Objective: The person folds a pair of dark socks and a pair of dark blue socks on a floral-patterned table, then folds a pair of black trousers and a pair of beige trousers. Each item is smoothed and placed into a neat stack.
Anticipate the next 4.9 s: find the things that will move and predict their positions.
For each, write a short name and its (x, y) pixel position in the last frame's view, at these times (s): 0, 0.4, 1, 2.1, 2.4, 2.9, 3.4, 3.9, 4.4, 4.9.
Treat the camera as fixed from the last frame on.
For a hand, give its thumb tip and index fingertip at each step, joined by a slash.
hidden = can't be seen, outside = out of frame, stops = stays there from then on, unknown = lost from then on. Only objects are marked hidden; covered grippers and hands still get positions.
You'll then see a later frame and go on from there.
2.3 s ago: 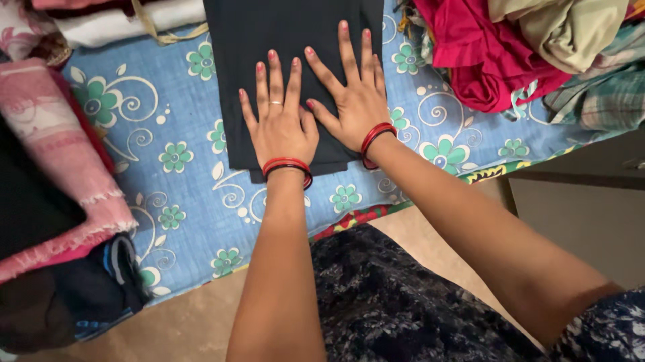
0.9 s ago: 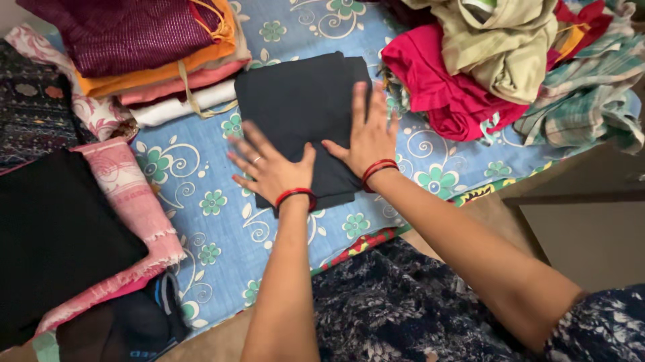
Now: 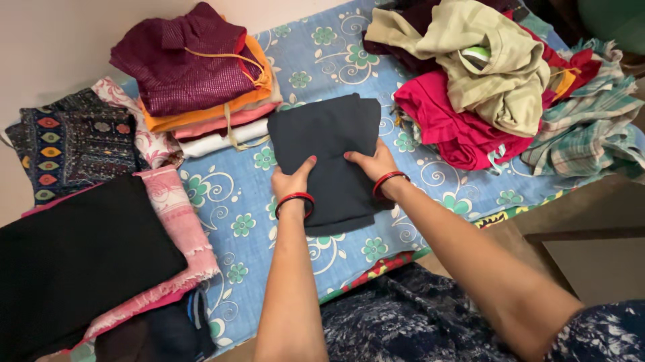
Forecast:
folded black trousers: (328, 161) (330, 142) (321, 60) (296, 61) stops
left hand: (315, 158)/(296, 156) (324, 140)/(309, 134) (312, 65)/(281, 60) (325, 88)/(297, 45) (322, 84)/(297, 46) (318, 105)/(302, 78) (331, 144)/(319, 117) (340, 166)/(326, 134) (359, 177)/(341, 149) (391, 210)/(362, 181)
right hand: (347, 153)/(356, 137) (352, 139)/(360, 111) (341, 51)/(350, 24) (323, 90)/(302, 59) (318, 89)/(303, 61) (321, 108)/(310, 78) (333, 148)/(322, 119) (342, 176)/(330, 137) (365, 200)/(342, 151) (395, 226)/(368, 186)

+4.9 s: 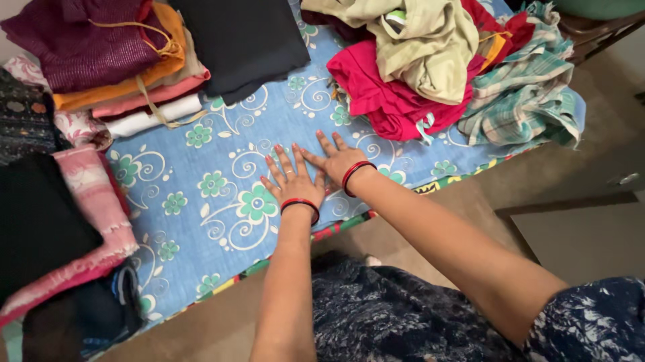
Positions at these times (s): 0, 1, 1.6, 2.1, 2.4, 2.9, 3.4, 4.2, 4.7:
beige long-sleeve shirt: (415, 30) (415, 30) (415, 30) (388, 35) (362, 54) (346, 60) (357, 58) (294, 124) (297, 142)
left hand: (322, 172)/(293, 144) (346, 196)/(318, 176) (369, 114)/(358, 66) (374, 79)/(374, 67) (313, 74)/(324, 71) (330, 81)/(288, 65) (334, 68)/(327, 38) (237, 159)/(227, 156) (250, 151)/(240, 116)
right hand: (329, 190)/(299, 149) (356, 216)/(336, 191) (400, 98)/(410, 50) (411, 73)/(433, 42) (385, 104)/(375, 99) (362, 139)/(366, 117) (397, 91)/(388, 60) (332, 109)/(320, 92) (353, 157)/(349, 140)

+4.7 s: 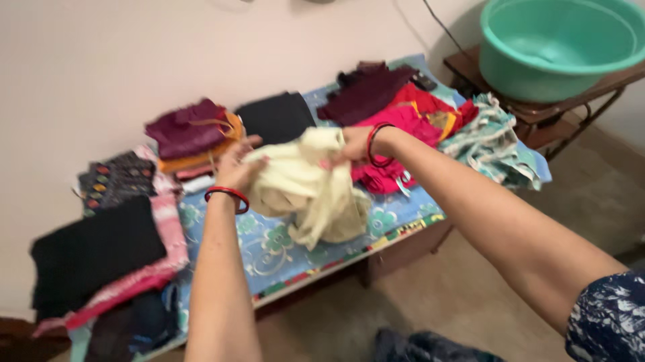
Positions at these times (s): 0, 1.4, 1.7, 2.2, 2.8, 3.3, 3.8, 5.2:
beige long-sleeve shirt: (307, 186) (255, 178) (256, 152) (264, 141) (199, 66) (211, 112) (199, 84) (242, 78)
left hand: (268, 162)/(264, 147) (213, 38)/(226, 41) (222, 63)/(214, 29) (183, 73)/(182, 91) outside (93, 32)/(85, 14) outside outside
right hand: (329, 163)/(329, 158) (208, 9)/(229, 39) (232, 25)/(229, 17) (319, 10)/outside outside outside outside outside

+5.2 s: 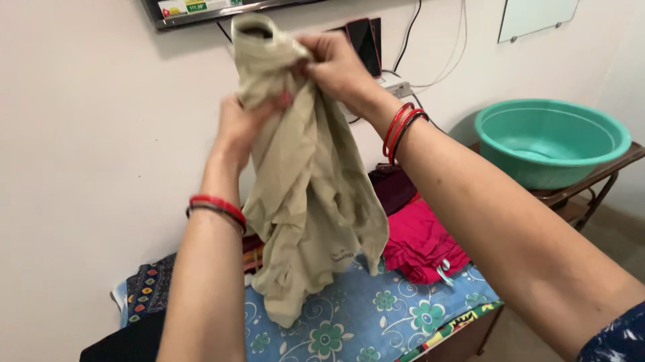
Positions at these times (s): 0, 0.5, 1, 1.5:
beige long-sleeve shirt: (305, 181) (301, 187) (295, 186) (275, 193)
left hand: (281, 103)/(276, 94) (256, 74)/(241, 77) (247, 63)/(240, 66) (198, 63)/(194, 68)
right hand: (299, 72)/(280, 56) (344, 102)/(344, 105) (314, 150)/(333, 132) (326, 227)/(335, 224)

